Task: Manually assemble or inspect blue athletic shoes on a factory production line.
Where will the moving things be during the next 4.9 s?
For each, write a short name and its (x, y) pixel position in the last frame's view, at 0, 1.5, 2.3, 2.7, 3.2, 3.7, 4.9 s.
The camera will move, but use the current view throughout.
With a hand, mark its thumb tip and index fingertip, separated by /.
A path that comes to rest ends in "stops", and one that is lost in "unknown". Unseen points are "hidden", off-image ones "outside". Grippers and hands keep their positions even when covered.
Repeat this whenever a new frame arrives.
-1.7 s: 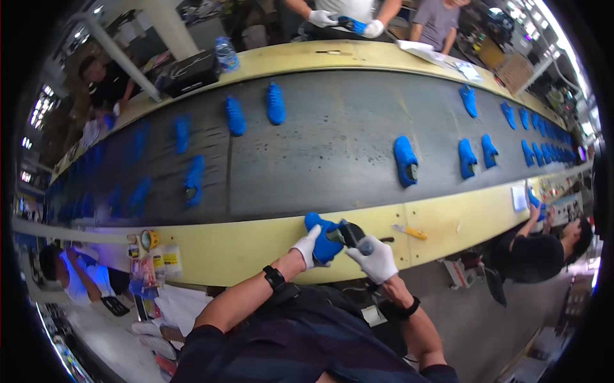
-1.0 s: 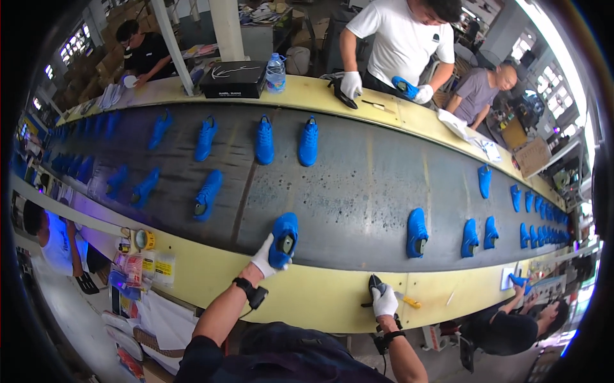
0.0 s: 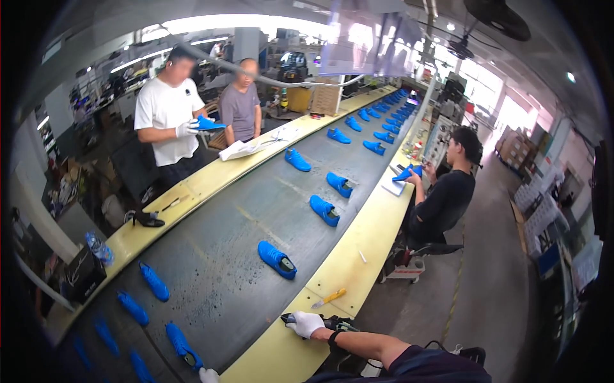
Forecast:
left hand: (220, 370)/(214, 369) (274, 382)/(241, 369) (278, 382)/(244, 368) unknown

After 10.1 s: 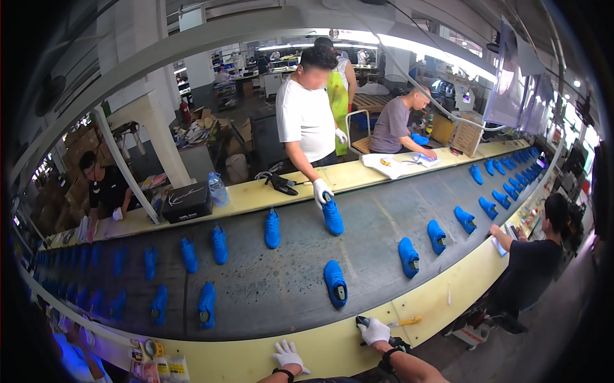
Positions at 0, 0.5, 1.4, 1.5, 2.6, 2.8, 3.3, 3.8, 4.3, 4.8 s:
blue athletic shoe: (335, 283) (335, 283) (332, 283) (332, 282) (309, 332) stops
right hand: (359, 326)/(368, 324) (361, 324)/(370, 321) (329, 302)/(342, 297) (329, 302)/(343, 296) (319, 347)/(317, 341) (314, 359)/(312, 354) (319, 349)/(320, 351) (321, 346)/(324, 353) (322, 345)/(324, 353) (320, 350)/(325, 352)

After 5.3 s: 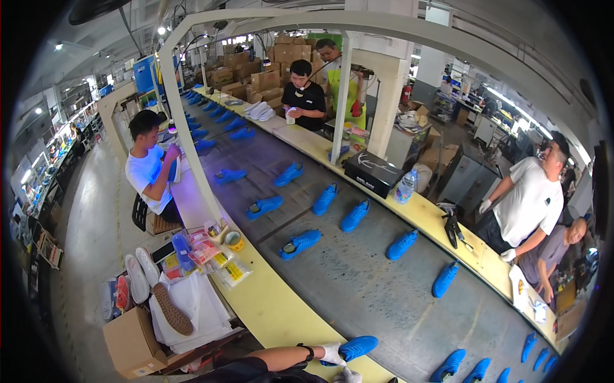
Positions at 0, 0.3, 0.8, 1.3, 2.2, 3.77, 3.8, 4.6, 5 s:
blue athletic shoe: (356, 349) (352, 354) (348, 348) (348, 351) (351, 371) (355, 371) (355, 371) (348, 364) (343, 363)
small black handheld iron: outside outside outside outside (370, 369) (372, 376) (372, 375) (357, 375) (362, 368)
left hand: (344, 365)/(338, 349) (340, 370)/(335, 355) (334, 366)/(330, 351) (334, 366)/(332, 349) (330, 376)/(342, 359) (334, 378)/(343, 359) (334, 378)/(344, 358) (333, 366)/(335, 368) (329, 363)/(334, 367)
right hand: (345, 366)/(338, 371) (340, 372)/(334, 376) (337, 368)/(328, 373) outside (360, 368)/(364, 374) (364, 379)/outside (363, 376)/outside (347, 378)/outside (352, 369)/(355, 378)

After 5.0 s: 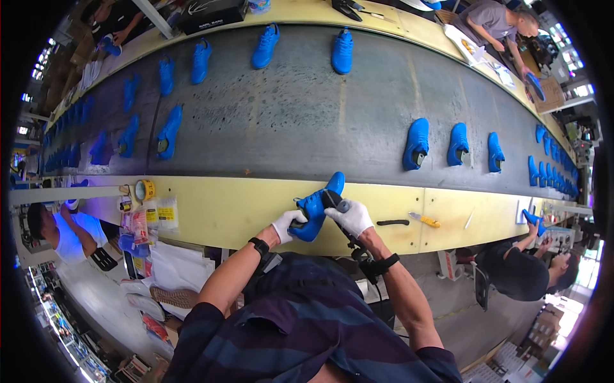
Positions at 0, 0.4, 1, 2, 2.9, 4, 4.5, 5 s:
blue athletic shoe: (318, 207) (319, 210) (320, 217) (356, 201) (362, 201) (312, 203) (311, 206) (306, 206)
small black handheld iron: (336, 202) (338, 203) (388, 209) (406, 228) (406, 228) (382, 203) (371, 201) (315, 204)
left hand: (304, 218)/(313, 217) (305, 218)/(316, 219) (316, 223)/(318, 225) (333, 227)/(351, 205) (349, 216)/(356, 217) (301, 226)/(291, 204) (297, 229)/(281, 215) (298, 228)/(283, 217)
right hand: (326, 213)/(339, 218) (331, 215)/(343, 218) (380, 205)/(396, 192) (381, 198)/(380, 177) (394, 187)/(364, 176) (371, 193)/(379, 183) (358, 206)/(370, 207) (301, 218)/(317, 216)

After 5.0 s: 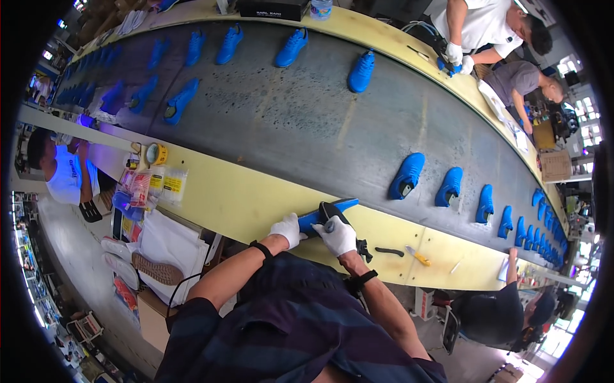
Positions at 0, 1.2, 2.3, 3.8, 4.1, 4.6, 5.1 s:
blue athletic shoe: (319, 216) (330, 217) (330, 226) (347, 207) (350, 206) (351, 203) (348, 209)
small black handheld iron: (331, 217) (402, 235) (400, 241) stops
left hand: (306, 236)/(293, 222) (330, 227)/(316, 213) (338, 206)/(340, 231) (331, 230)/(323, 216) (336, 229)/(326, 216) (337, 224)/(328, 216) (331, 222)/(323, 213)
right hand: (315, 227)/(330, 229) (393, 226)/(402, 226) (347, 232)/(354, 218) (333, 220)/(342, 213) (335, 221)/(341, 212) (339, 219)/(338, 216) (329, 232)/(328, 221)

